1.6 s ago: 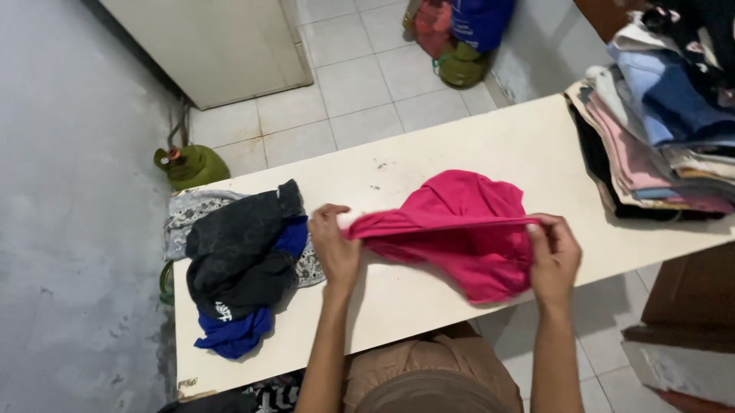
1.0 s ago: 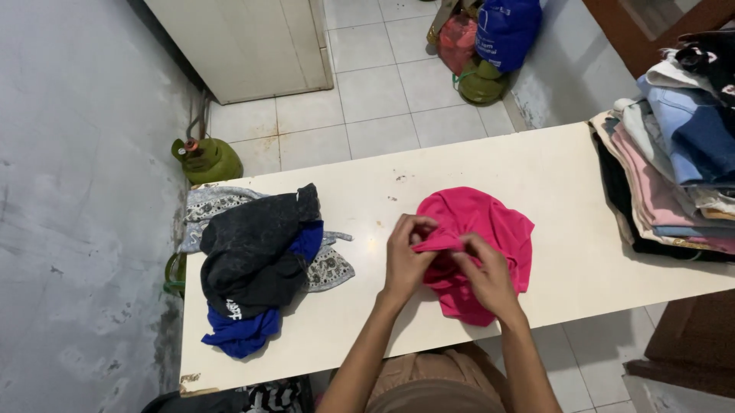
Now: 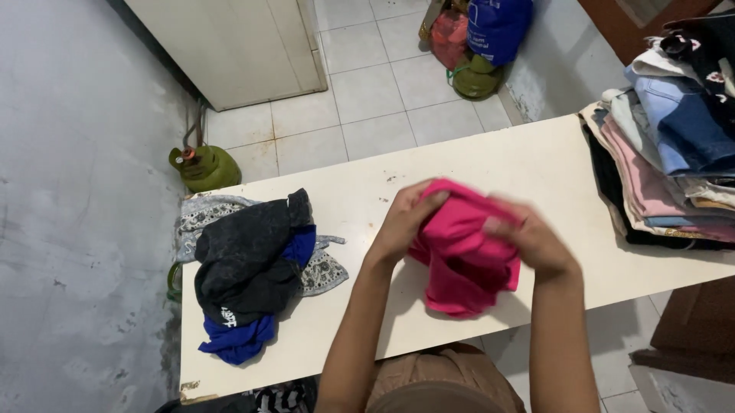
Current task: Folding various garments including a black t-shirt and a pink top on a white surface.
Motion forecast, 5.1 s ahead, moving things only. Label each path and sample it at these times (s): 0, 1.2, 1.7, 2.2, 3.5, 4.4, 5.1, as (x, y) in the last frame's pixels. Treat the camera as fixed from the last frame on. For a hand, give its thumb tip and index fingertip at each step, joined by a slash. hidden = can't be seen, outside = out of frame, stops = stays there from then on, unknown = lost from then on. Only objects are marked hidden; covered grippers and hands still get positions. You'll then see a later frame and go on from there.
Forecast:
bright pink top: (464, 247) (448, 246) (505, 224) (447, 227) (423, 246) stops
left hand: (451, 198)/(457, 203) (445, 251)/(433, 216) (372, 223)/(364, 208) (421, 219)/(415, 200) (438, 256)/(433, 266) (409, 227)/(402, 206) (377, 224)/(380, 208)
right hand: (482, 227)/(469, 217) (462, 206)/(464, 207) (670, 199)/(677, 192) (437, 230)/(430, 207) (455, 225)/(447, 220) (437, 247)/(438, 242) (418, 248)/(420, 237)

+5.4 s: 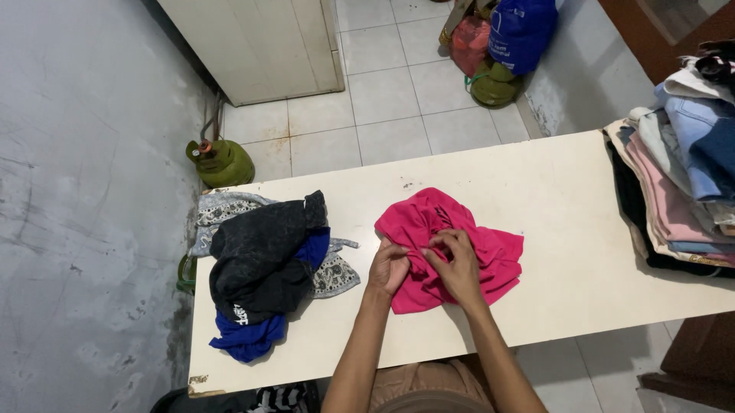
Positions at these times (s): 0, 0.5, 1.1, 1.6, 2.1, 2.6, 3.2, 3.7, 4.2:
bright pink top: (446, 249) (447, 253) (446, 254) (452, 255) (448, 239) (466, 233) (475, 231) (463, 247) (461, 247)
left hand: (407, 253)/(398, 223) (405, 256)/(399, 230) (402, 240)/(406, 234) (432, 217)/(435, 196) (457, 226)/(458, 214) (472, 223)/(482, 206) (438, 227)/(438, 197) (463, 233)/(454, 219) (440, 204)/(449, 202)
right hand: (424, 253)/(430, 246) (553, 257)/(554, 256) (705, 409)/(721, 405) (493, 250)/(493, 226) (527, 174)/(516, 182) (528, 184)/(558, 151) (521, 184)/(520, 183) (499, 232)/(492, 224) (492, 210)/(506, 204)

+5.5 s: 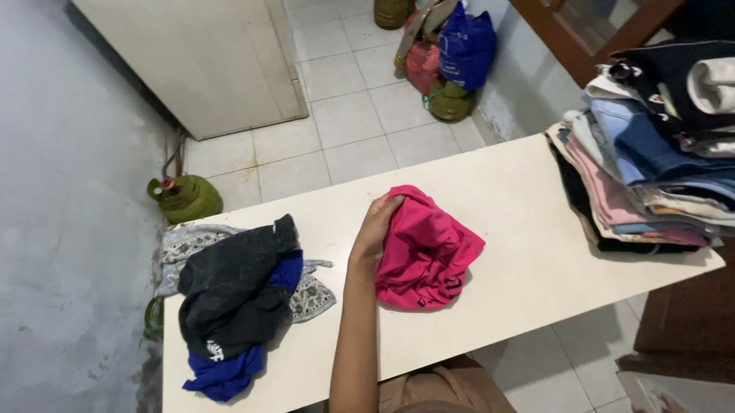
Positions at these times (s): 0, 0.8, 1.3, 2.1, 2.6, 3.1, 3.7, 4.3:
bright pink top: (425, 249) (438, 249) (429, 251) (437, 252) (440, 254) (440, 252) (407, 246) (411, 263)
left hand: (401, 201)/(410, 196) (421, 238)/(414, 214) (419, 240)/(416, 218) (420, 245)/(418, 232) (429, 252)/(436, 231) (426, 222)/(436, 212) (404, 212)/(404, 203) (416, 238)/(407, 228)
right hand: (641, 364)/(643, 379) (457, 199)/(448, 195) (459, 218)/(455, 220) (467, 221)/(463, 214) (469, 233)/(461, 219) (471, 223)/(480, 199) (440, 234)/(443, 235) (439, 240)/(439, 234)

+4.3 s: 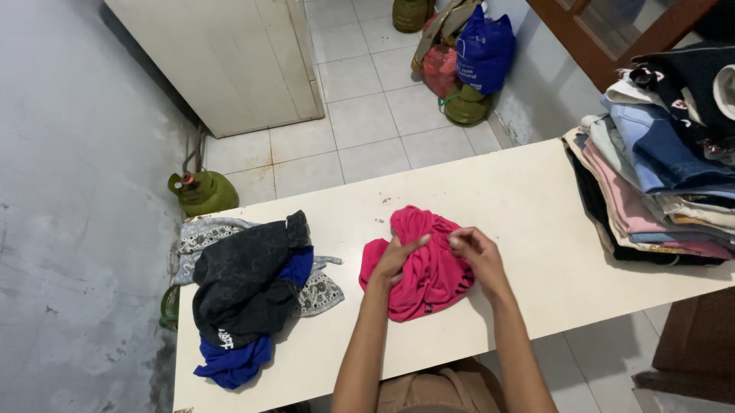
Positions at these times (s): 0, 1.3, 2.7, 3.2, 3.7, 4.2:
right hand: (450, 242)/(450, 236) (463, 259)/(469, 256) (434, 273)/(437, 260) (433, 271)/(439, 264) (466, 279)/(473, 276) (658, 356)/(675, 357)

